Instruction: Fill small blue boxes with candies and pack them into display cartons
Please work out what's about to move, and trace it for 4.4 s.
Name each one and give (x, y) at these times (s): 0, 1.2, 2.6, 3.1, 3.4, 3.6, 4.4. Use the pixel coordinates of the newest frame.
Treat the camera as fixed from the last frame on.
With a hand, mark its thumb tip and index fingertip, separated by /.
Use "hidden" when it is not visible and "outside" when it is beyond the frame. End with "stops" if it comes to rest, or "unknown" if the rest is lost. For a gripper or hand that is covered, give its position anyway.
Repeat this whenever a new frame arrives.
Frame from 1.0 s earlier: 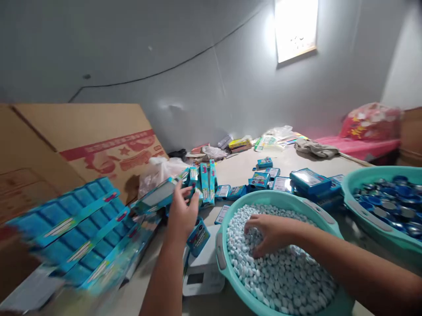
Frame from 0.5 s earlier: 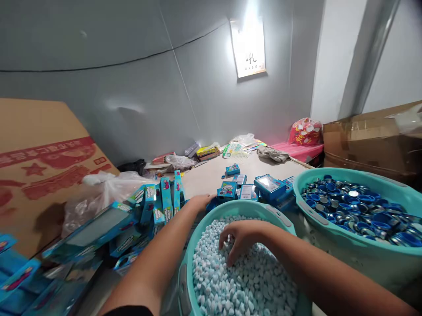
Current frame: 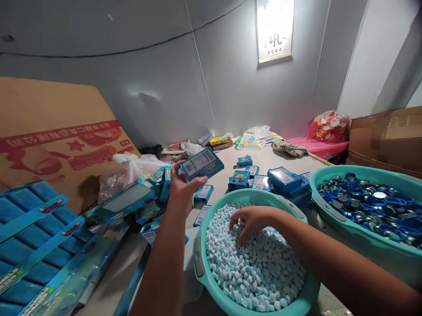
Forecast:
small blue candy box: hidden (233, 202) hidden (225, 214) stops
small blue candy box: (175, 242) (175, 242) (144, 243) (155, 236) (157, 235) (160, 232) (154, 233)
right hand: (239, 250)/(230, 229) (243, 215)/(240, 215) unknown

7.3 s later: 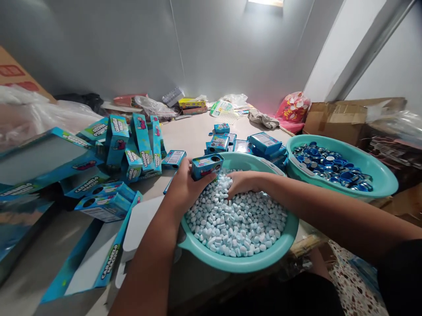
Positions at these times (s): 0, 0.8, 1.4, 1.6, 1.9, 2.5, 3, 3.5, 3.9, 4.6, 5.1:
small blue candy box: (207, 169) (204, 169) (202, 169) (203, 169) (213, 171) (211, 166) (201, 163) (214, 173) (218, 176) stops
handful of pale blue candies: hidden hidden hidden hidden hidden hidden (226, 175) (244, 150) (241, 142) (241, 145) (240, 146)
left hand: (215, 172)/(202, 161) (210, 171)/(197, 167) (209, 172)/(197, 165) (211, 172)/(196, 168) (218, 182)/(208, 164) (216, 179)/(210, 162) (210, 173)/(200, 166) (218, 184)/(212, 168) (223, 185)/(218, 171) (223, 185)/(219, 174) (222, 186)/(217, 175)
right hand: (224, 201)/(220, 188) (224, 180)/(223, 171) (221, 166)/(220, 173) (220, 175)/(216, 181) unknown

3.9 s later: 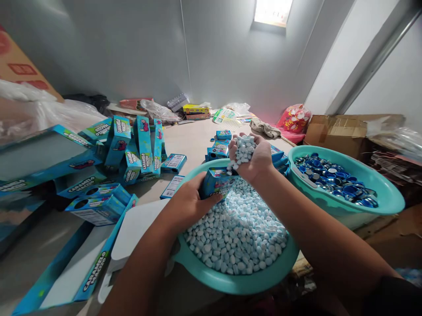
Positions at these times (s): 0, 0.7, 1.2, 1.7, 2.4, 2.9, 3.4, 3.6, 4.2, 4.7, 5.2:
small blue candy box: (218, 183) (218, 185) (217, 183) (216, 185) (217, 184) (218, 184) (218, 184) (218, 184) (215, 182) (212, 179) (207, 175)
left hand: (223, 193)/(219, 178) (223, 193)/(219, 181) (222, 194)/(218, 182) (222, 195)/(217, 176) (222, 195)/(219, 178) (222, 195)/(218, 178) (222, 195)/(217, 178) (222, 196)/(218, 177) (217, 191)/(214, 177) (215, 187)/(212, 174) (212, 185)/(209, 175)
right hand: (248, 133)/(245, 134) (248, 135)/(245, 139) (246, 136)/(242, 141) (244, 137)/(241, 141) (243, 136)/(239, 141) (242, 132)/(239, 146) (242, 131)/(236, 144) (250, 130)/(230, 143) (241, 126)/(210, 158) (242, 128)/(205, 162) (218, 156)/(216, 159)

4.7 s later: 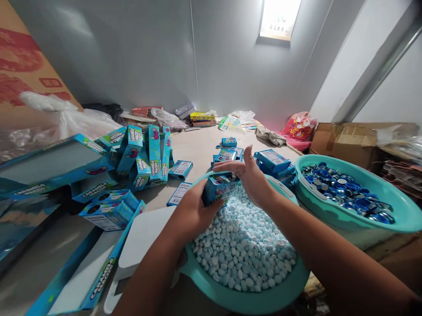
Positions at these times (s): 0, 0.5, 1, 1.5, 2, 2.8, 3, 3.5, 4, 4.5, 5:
small blue candy box: (219, 188) (214, 184) (213, 184) (212, 183) (199, 176) (215, 185) (218, 185) (219, 188) (220, 189) (222, 189) (218, 186)
left hand: (222, 197)/(219, 183) (220, 194)/(216, 185) (219, 192)/(213, 184) (219, 189)/(212, 178) (209, 183)/(199, 178) (220, 194)/(214, 186) (220, 195)/(215, 184) (221, 198)/(217, 187) (222, 197)/(218, 184) (221, 199)/(218, 187) (221, 194)/(217, 184)
right hand: (251, 141)/(213, 172) (225, 166)/(224, 168) (224, 160)/(214, 168) (241, 150)/(219, 158) (226, 171)/(226, 173) (231, 170)/(230, 169) (230, 162)/(228, 159) (220, 164)/(219, 161) (226, 159)/(226, 162) (232, 152)/(215, 161) (248, 143)/(226, 142)

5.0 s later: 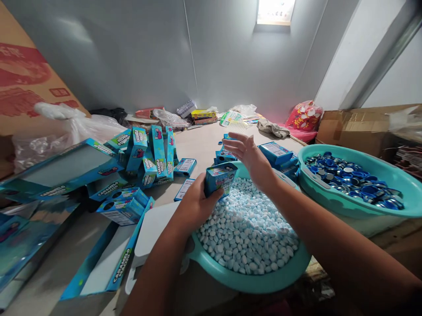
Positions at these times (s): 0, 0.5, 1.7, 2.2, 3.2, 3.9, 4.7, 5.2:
small blue candy box: (220, 180) (142, 200) (151, 221) (151, 221) (153, 222) (156, 222) stops
left hand: (224, 188)/(220, 178) (150, 198)/(144, 190) outside/(45, 219) (82, 201)/(114, 198) (144, 211)/(143, 214) (147, 211)/(149, 208) (126, 312)/outside outside
right hand: (246, 136)/(226, 137) (213, 204)/(210, 197) (224, 186)/(224, 181) (211, 183)/(213, 180) (154, 214)/(145, 206) (168, 210)/(142, 211) (216, 220)/(208, 210) (215, 208)/(211, 207)

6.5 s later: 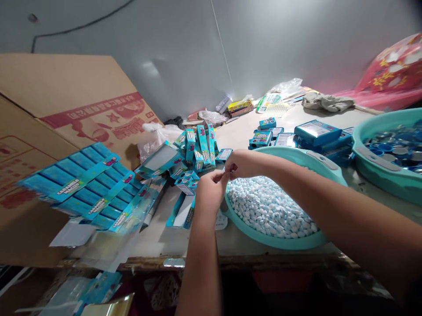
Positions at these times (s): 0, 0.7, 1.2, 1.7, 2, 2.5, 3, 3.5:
left hand: (231, 173)/(231, 174) (204, 181)/(206, 181) (234, 181)/(233, 173) (249, 184)/(246, 175) (251, 183)/(245, 176) (255, 185)/(251, 185) (223, 189)/(225, 186) (201, 183)/(203, 184)
right hand: (232, 178)/(227, 179) (235, 176)/(231, 173) (237, 180)/(235, 180) (248, 176)/(254, 177) (247, 179)/(251, 180) (254, 183)/(255, 189) (224, 189)/(230, 188) (228, 174)/(236, 175)

